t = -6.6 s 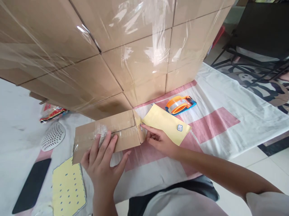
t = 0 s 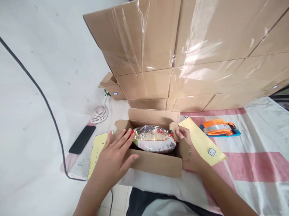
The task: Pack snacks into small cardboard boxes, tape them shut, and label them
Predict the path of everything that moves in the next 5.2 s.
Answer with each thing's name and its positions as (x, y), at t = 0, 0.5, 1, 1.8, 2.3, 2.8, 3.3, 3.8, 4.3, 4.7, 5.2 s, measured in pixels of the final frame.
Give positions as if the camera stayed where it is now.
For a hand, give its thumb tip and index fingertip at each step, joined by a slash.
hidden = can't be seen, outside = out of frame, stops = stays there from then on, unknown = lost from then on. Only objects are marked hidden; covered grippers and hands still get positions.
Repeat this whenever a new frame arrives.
small taped cardboard box: (151, 147) (152, 149) (152, 139) (150, 139) (151, 141) (153, 141) (147, 143) stops
orange and blue tape dispenser: (219, 128) (219, 128) (219, 128) (219, 128) (219, 128) (225, 144) (234, 167) (233, 171) (233, 167) (240, 164) (238, 152)
left hand: (140, 154)/(141, 134) (127, 170)/(106, 141) (125, 148)/(116, 136) (159, 159)/(158, 135) (161, 157)/(160, 136) (158, 156)/(158, 137) (184, 176)/(195, 169) (227, 183)/(219, 153) (233, 178)/(225, 153) (222, 173)/(215, 151) (222, 166)/(224, 169)

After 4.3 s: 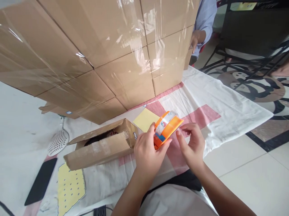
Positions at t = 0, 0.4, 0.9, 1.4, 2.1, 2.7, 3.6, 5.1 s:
orange and blue tape dispenser: (167, 129) (168, 125) (166, 117) (170, 115) (174, 119) (180, 120) (171, 99) (171, 99)
strip of clear tape: hidden hidden hidden (163, 134) (166, 136) (166, 135) (155, 148) (97, 139)
left hand: (168, 137)/(156, 122) (161, 138)/(152, 124) (160, 132)/(163, 134) (166, 134)/(164, 133) (167, 138)/(161, 137) (171, 138)/(163, 136) (151, 150)/(144, 147) (108, 152)/(95, 139)
right hand: (175, 132)/(180, 126) (168, 130)/(167, 134) (170, 120)/(173, 127) (172, 115)/(173, 121) (179, 107)/(179, 117) (184, 105)/(188, 115) (155, 150)/(153, 144) (95, 134)/(99, 138)

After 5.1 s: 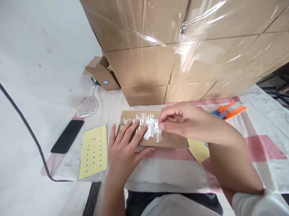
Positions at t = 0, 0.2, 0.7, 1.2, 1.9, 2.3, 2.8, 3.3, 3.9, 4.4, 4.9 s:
small taped cardboard box: (151, 130) (151, 130) (150, 129) (150, 126) (150, 128) (148, 128) (130, 126) (130, 126) (130, 126) (130, 126) (130, 124)
blue-edged white label sticker: (211, 146) (211, 146) (211, 146) (211, 146) (211, 146) (211, 146) (211, 146) (209, 145) (208, 156) (174, 133) (161, 128)
plain yellow backing sheet: (198, 151) (198, 151) (198, 151) (198, 151) (198, 151) (198, 151) (198, 151) (195, 134) (205, 136) stops
strip of clear tape: (158, 130) (156, 129) (156, 127) (158, 122) (168, 125) hidden hidden hidden hidden hidden hidden
left hand: (153, 144)/(145, 126) (152, 144)/(145, 126) (151, 143)/(147, 127) (153, 142)/(155, 128) (153, 145)/(157, 134) (149, 146)/(154, 134) unknown
right hand: (160, 123)/(162, 129) (158, 123)/(161, 129) (158, 121)/(158, 122) (155, 118)/(163, 114) (170, 129)/(165, 104) (210, 137)/(206, 132) (207, 149)/(203, 134) (211, 146)/(205, 133) (208, 150)/(211, 162) (176, 132)/(174, 137) (161, 125)/(159, 128)

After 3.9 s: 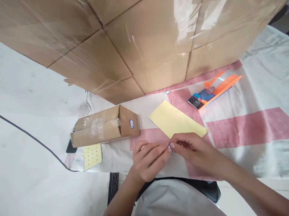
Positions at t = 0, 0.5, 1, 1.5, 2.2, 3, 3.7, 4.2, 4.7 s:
blue-edged white label sticker: (170, 147) (130, 130) (126, 125) (128, 122) (127, 121) (130, 121) (133, 122) (159, 106) (159, 105)
left hand: (164, 151)/(170, 150) (125, 150)/(127, 152) (112, 140)/(101, 128) (113, 136)/(103, 124) stops
right hand: (169, 141)/(175, 153) (134, 128)/(136, 132) (127, 122)/(129, 124) (129, 120)/(127, 115) (131, 122)/(131, 121) (130, 122)/(131, 119) (136, 125)/(135, 123) (161, 105)/(161, 107) (170, 104)/(163, 105)

